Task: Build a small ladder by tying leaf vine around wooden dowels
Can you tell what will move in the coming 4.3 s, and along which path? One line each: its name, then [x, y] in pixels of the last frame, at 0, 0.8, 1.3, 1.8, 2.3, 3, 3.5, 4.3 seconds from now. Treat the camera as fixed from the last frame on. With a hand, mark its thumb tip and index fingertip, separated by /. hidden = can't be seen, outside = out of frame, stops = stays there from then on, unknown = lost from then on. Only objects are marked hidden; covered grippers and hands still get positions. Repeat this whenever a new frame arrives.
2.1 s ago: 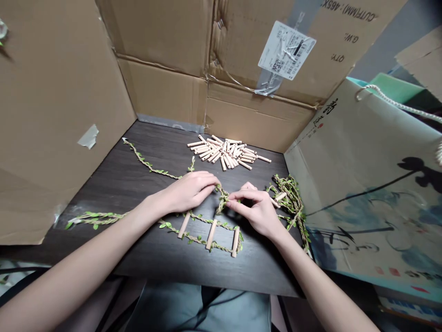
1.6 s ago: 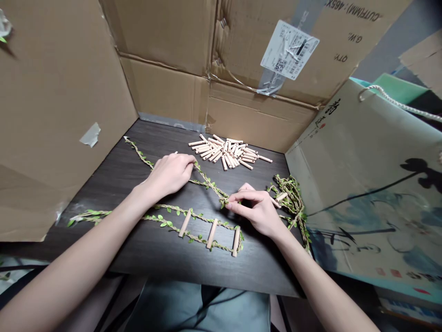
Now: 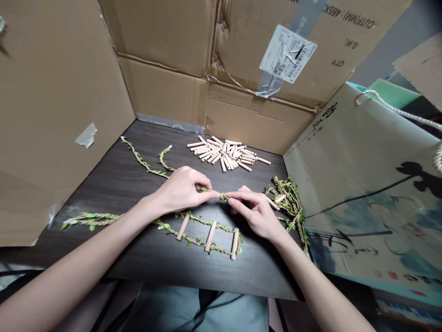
leaf vine with wooden dowel rung: [222, 196] [222, 201] [221, 202] [223, 201] [228, 207] [227, 208] [226, 207] [220, 207]
left hand: [220, 194]/[208, 200] [219, 204]/[218, 209] [220, 206]/[218, 211] [219, 214]/[222, 212] [221, 217]/[225, 218] [215, 216]/[219, 219] [214, 216]/[219, 217] [219, 212]/[219, 215]
right hand: [228, 200]/[221, 199] [226, 205]/[225, 209] [226, 208]/[227, 212] [231, 205]/[232, 207] [235, 213]/[237, 207] [235, 216]/[240, 210] [234, 214]/[240, 210] [226, 212]/[230, 216]

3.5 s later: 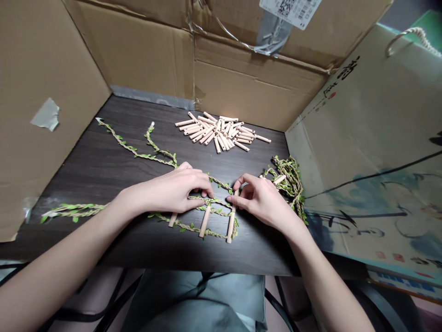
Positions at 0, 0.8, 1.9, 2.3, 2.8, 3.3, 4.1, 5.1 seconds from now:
right hand: [228, 199]/[235, 194] [219, 197]/[223, 201] [222, 200]/[224, 204] [222, 199]/[223, 200] [224, 200]/[229, 204] [223, 201]/[226, 205] [224, 199]/[225, 205] [222, 195]/[223, 198]

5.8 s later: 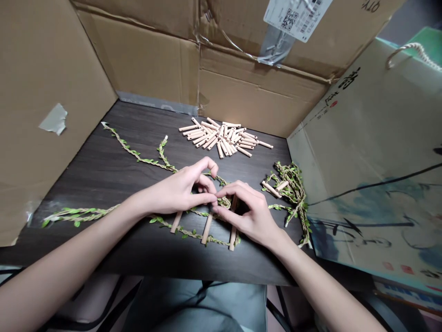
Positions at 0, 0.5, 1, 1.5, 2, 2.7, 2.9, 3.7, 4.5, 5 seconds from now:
leaf vine with wooden dowel rung: [222, 198] [213, 198] [216, 198] [214, 197] [214, 195] [215, 194] [210, 195] [217, 196] [217, 200] [219, 199]
left hand: [219, 198]/[212, 181] [210, 198]/[211, 195] [215, 199]/[200, 209] [215, 199]/[204, 208] [212, 196]/[197, 205] [212, 193]/[197, 203] [205, 196]/[186, 204] [214, 194]/[214, 198] [214, 198]/[210, 204] [216, 197]/[207, 204]
right hand: [215, 209]/[215, 201] [218, 204]/[220, 204] [220, 203]/[223, 207] [215, 203]/[212, 204] [215, 204]/[213, 204] [216, 201]/[215, 204] [215, 206]/[215, 194] [219, 202]/[224, 206] [220, 205]/[226, 211] [222, 206]/[226, 210]

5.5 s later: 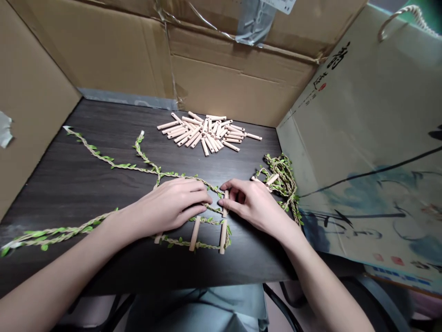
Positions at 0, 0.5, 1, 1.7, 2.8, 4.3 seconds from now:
leaf vine with wooden dowel rung: [215, 198] [214, 203] [206, 211] [205, 209] [207, 209] [205, 215]
left hand: [207, 208]/[210, 206] [206, 210]/[211, 211] [203, 211]/[205, 215] [205, 216]/[213, 207] [209, 220]/[210, 206] [201, 215]/[201, 216]
right hand: [219, 203]/[220, 194] [221, 205]/[224, 196] [209, 217]/[215, 221] [209, 215]/[216, 219] [210, 216]/[217, 222] [212, 218]/[213, 220]

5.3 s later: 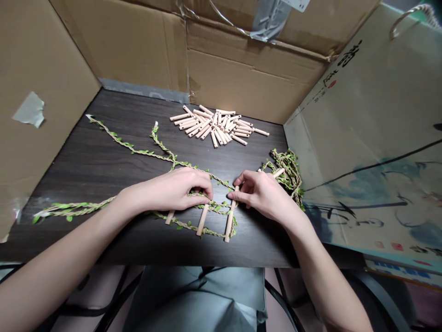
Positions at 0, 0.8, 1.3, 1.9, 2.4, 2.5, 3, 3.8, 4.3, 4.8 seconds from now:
leaf vine with wooden dowel rung: [220, 195] [213, 200] [221, 192] [221, 187] [207, 191] [208, 191] [209, 191] [209, 192] [213, 193] [214, 193]
left hand: [210, 200]/[211, 204] [209, 201]/[210, 204] [210, 193]/[214, 192] [213, 204]/[210, 203] [207, 193]/[214, 192] [206, 195]/[210, 197] [208, 198]/[208, 194] [201, 197]/[208, 194] [206, 201]/[210, 197] [205, 198]/[212, 197]
right hand: [228, 197]/[236, 192] [216, 205]/[223, 207] [232, 195]/[235, 188] [226, 189]/[233, 190] [210, 198]/[219, 204] [209, 196]/[218, 202] [213, 195]/[215, 198] [213, 194]/[214, 196] [216, 197]/[219, 199] [217, 197]/[220, 199]

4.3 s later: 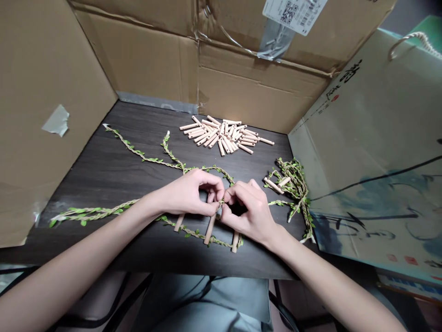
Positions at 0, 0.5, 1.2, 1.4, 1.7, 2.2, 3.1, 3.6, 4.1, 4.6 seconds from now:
left hand: [215, 208]/[219, 205] [214, 205]/[221, 204] [218, 203]/[221, 206] [218, 204]/[221, 207] [218, 202]/[222, 207] [220, 203]/[222, 210] [221, 202]/[225, 209] [217, 199]/[223, 205] [219, 199]/[224, 208] [222, 200]/[228, 206]
right hand: [225, 204]/[228, 207] [226, 204]/[229, 206] [229, 203]/[231, 206] [228, 205]/[231, 207] [227, 205]/[232, 208] [228, 206]/[231, 209] [231, 203]/[233, 207] [228, 202]/[230, 201] [231, 205]/[235, 194] [228, 206]/[231, 196]

